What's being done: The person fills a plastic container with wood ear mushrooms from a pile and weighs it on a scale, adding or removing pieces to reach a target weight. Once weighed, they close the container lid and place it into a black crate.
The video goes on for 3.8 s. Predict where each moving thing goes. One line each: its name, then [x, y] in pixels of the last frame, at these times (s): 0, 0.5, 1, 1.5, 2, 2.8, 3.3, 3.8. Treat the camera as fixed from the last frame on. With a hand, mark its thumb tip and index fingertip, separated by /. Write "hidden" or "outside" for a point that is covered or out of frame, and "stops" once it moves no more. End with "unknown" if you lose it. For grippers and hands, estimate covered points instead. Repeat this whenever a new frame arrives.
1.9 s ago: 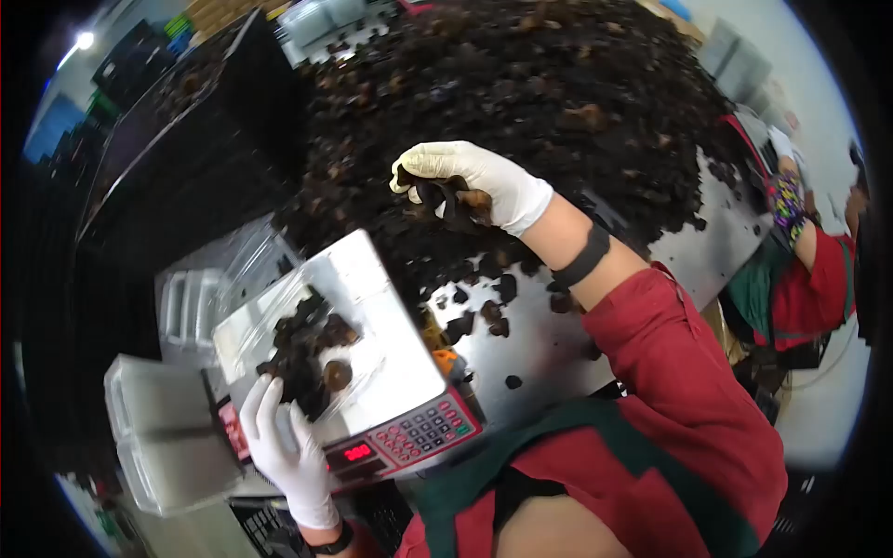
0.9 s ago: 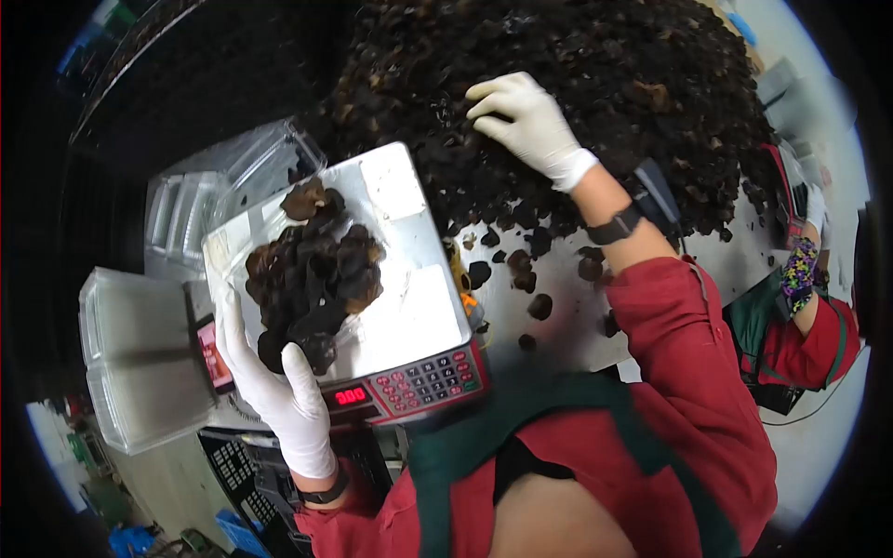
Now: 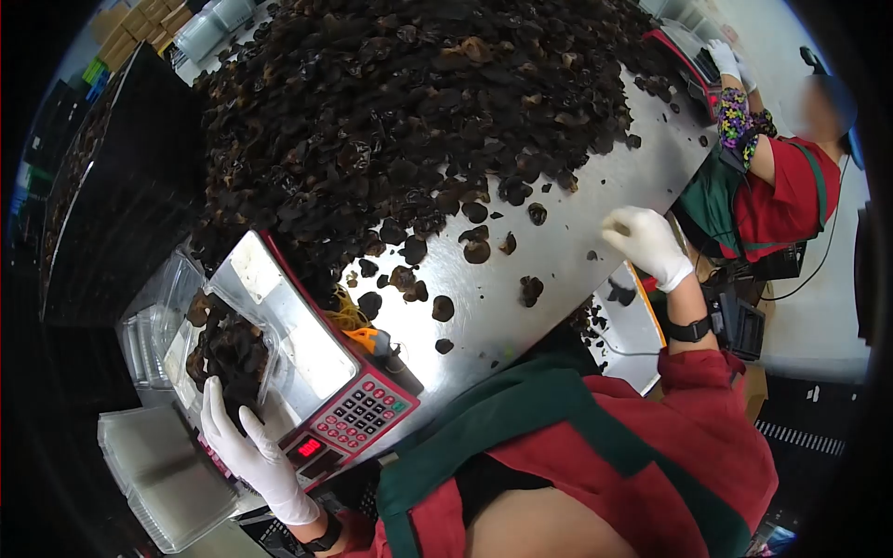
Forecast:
small wood ear mushroom piece: hidden hidden hidden hidden [380, 294] [346, 385] [506, 353] hidden
left hand: [238, 407]/[207, 382] [210, 531]/[175, 509] [230, 500]/[199, 481] [378, 308]/[360, 272] [378, 294]/[377, 288] [349, 383]/[343, 378] [497, 368]/[498, 329] [471, 317]/[465, 300]
right hand: [609, 235]/[613, 234] [300, 232]/[280, 214] [332, 163]/[331, 161] [385, 242]/[380, 254] [424, 210]/[414, 242] [391, 312]/[387, 304] [517, 369]/[506, 360] [623, 289]/[622, 274]

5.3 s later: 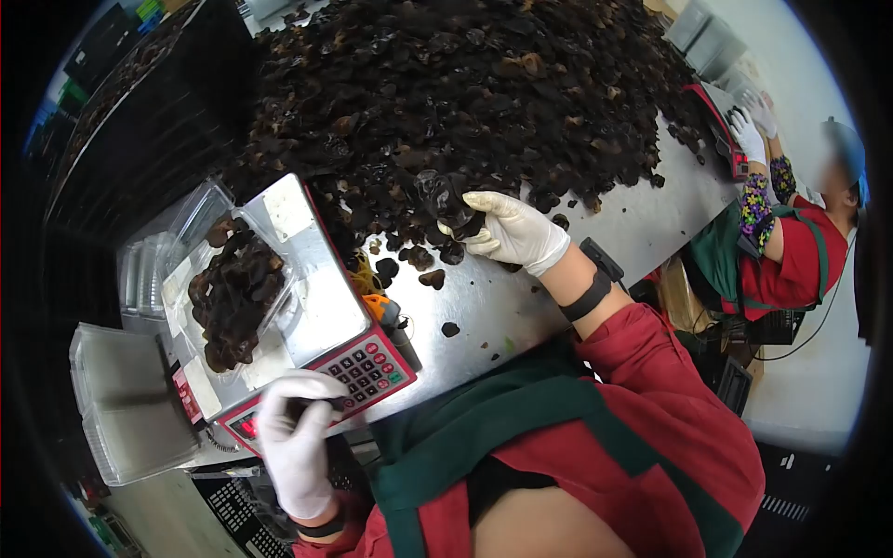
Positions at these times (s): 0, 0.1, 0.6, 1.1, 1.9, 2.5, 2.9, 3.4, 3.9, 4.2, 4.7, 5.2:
handful of wood ear mushrooms: [449, 204] [438, 202] [345, 230] [229, 283] [240, 278] stops
left hand: [326, 405]/[321, 389] [248, 390]/[239, 375] [213, 334]/[184, 296] [219, 366]/[150, 297] [227, 305]/[192, 232] [242, 271]/[240, 238] [232, 274]/[213, 228] [197, 317]/[170, 276] [202, 329]/[175, 294] [207, 334]/[178, 294] [196, 384]/[162, 351] [200, 385]/[168, 356]
right hand: [463, 193]/[446, 206] [453, 191]/[429, 209] [343, 222]/[330, 239] [230, 297]/[222, 264] [507, 263]/[508, 222] [500, 222]/[486, 207] [504, 228]/[492, 214] [610, 265]/[606, 252] [598, 312]/[601, 310] [566, 234]/[574, 230] [432, 247]/[413, 207] [438, 235]/[431, 217]

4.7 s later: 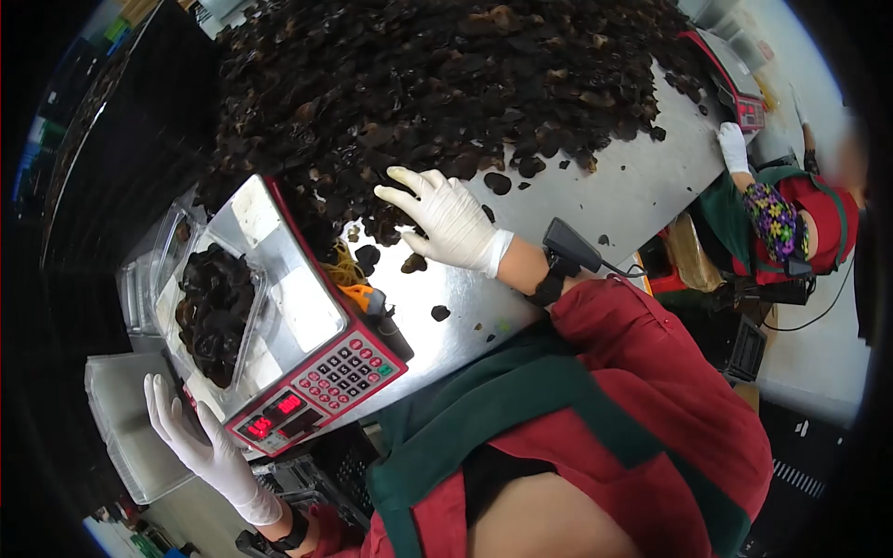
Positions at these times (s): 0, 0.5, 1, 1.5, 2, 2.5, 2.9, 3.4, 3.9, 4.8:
clear plastic clamshell container: [216, 310] [216, 310] [216, 310] [216, 310] [216, 310] [216, 310] [244, 301] [240, 299] [212, 313] [211, 305]
brown wood ear mushroom piece: [181, 232] [181, 232] [181, 232] [181, 232] [181, 232] [181, 232] [191, 233] [234, 241] [268, 311] hidden
few dark wood ear mushroom pieces: hidden [419, 219] [398, 203] [142, 327] hidden hidden hidden hidden hidden hidden
left hand: [192, 405]/[156, 381] [197, 405]/[163, 384] [163, 445]/[129, 431] [200, 384]/[148, 357] [157, 367]/[122, 346] [123, 315]/[114, 301] [152, 307]/[141, 297] [156, 304]/[138, 287] [186, 406]/[166, 357] [213, 387]/[180, 353]
right hand: [411, 229]/[385, 190] [413, 218]/[402, 199] [384, 212]/[382, 206] [139, 362]/[137, 333] [168, 200]/[171, 191] [169, 217]/[163, 206] [188, 225]/[182, 223] [200, 245]/[209, 241] [225, 316]/[228, 325] [276, 353]/[236, 323]

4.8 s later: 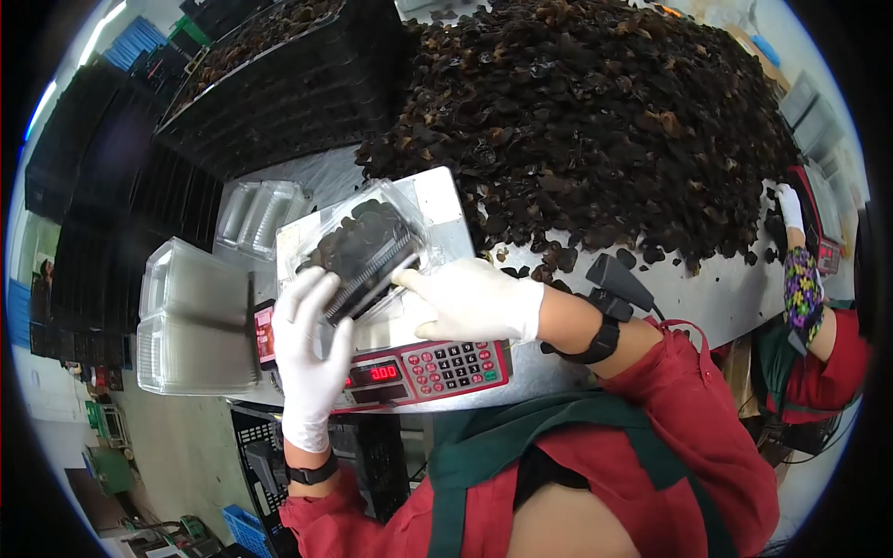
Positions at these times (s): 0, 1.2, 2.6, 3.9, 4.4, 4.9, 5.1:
clear plastic clamshell container: [363, 254] [446, 302] hidden hidden hidden hidden hidden
clear plastic clamshell container: hidden hidden hidden [266, 206] [336, 237] [373, 256] [382, 259]
brown wood ear mushroom piece: hidden [550, 363] [529, 383] [661, 287] hidden hidden hidden
left hand: [341, 324]/[331, 278] [375, 403]/[352, 358] [171, 302]/[165, 287] [243, 216]/[242, 225] [340, 298]/[338, 288] [386, 318]/[379, 306] [388, 324]/[379, 298]
right hand: [421, 320]/[392, 279] [495, 332]/[513, 343] [475, 364]/[469, 375] [653, 247]/[640, 252] [683, 136]/[681, 137] [723, 331]/[720, 330] [737, 223]/[738, 219]

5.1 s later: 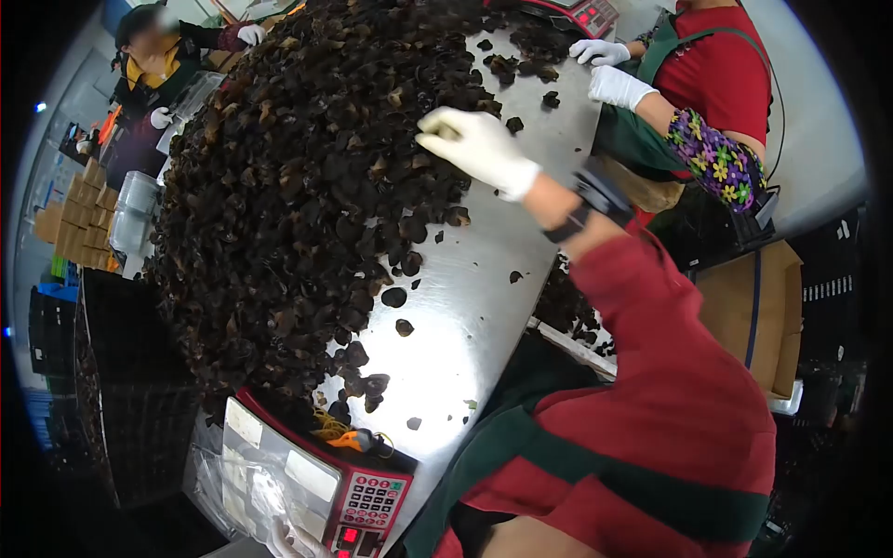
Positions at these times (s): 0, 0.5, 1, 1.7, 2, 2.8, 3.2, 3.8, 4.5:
handful of wood ear mushrooms: hidden hidden [322, 236] [249, 492] [265, 497] [273, 509] stops
handful of wood ear mushrooms: hidden hidden hidden hidden hidden hidden hidden [396, 244] [372, 244]
left hand: [296, 528]/[276, 521] [297, 537]/[277, 528] [312, 539]/[296, 532] [253, 549]/[222, 550] [256, 522]/[232, 520] [269, 544]/[244, 535] [263, 510]/[239, 496] [282, 512]/[272, 500] [275, 539]/[249, 526]
right hand: [432, 151]/[437, 140] [341, 141]/[346, 127] [292, 215]/[278, 246] [216, 513]/[234, 514] [240, 520]/[257, 515] [268, 338]/[269, 340] [460, 251]/[443, 225] [402, 276]/[376, 231] [344, 233]/[343, 234]

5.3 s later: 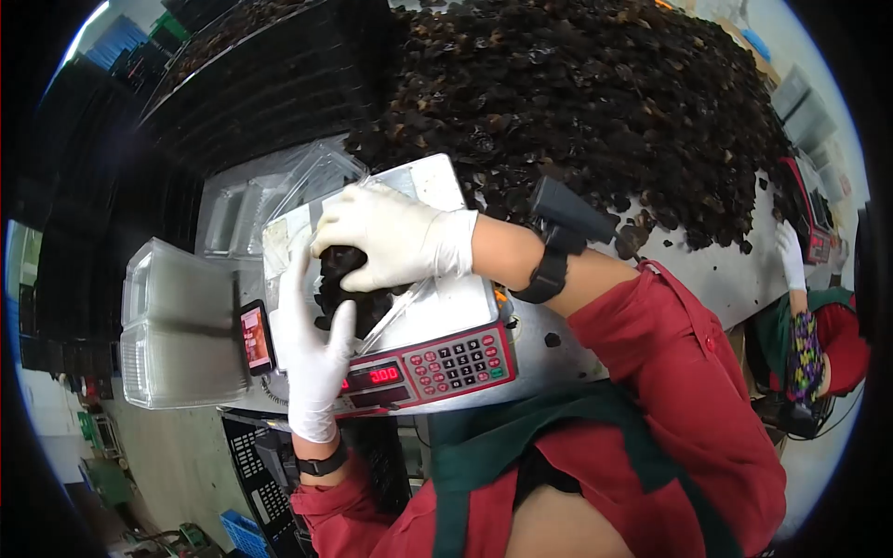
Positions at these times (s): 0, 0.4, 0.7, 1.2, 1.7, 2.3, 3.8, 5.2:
clear plastic clamshell container: [363, 279] [363, 279] [363, 279] [367, 259] [369, 259] [377, 261] [362, 270] [433, 315]
handful of wood ear mushrooms: [346, 258] [391, 242] [391, 242] [391, 242] [391, 242] [391, 242] [391, 242] hidden
few brown wood ear mushroom pieces: hidden [553, 274] [553, 274] [553, 274] [546, 266] [489, 195] [398, 223] hidden
left hand: [351, 301]/[303, 247] [318, 305]/[269, 251] [236, 274]/[210, 239] [271, 246]/[258, 210] [271, 257]/[253, 224] [269, 232]/[250, 211] [246, 263]/[221, 213] [387, 417]/[336, 376]
right hand: [344, 288]/[317, 250] [393, 136]/[368, 149] [537, 184]/[520, 183] [634, 274]/[634, 254] [550, 281]/[552, 261] [498, 197]/[489, 198] [589, 205]/[565, 212] [504, 330]/[514, 340]

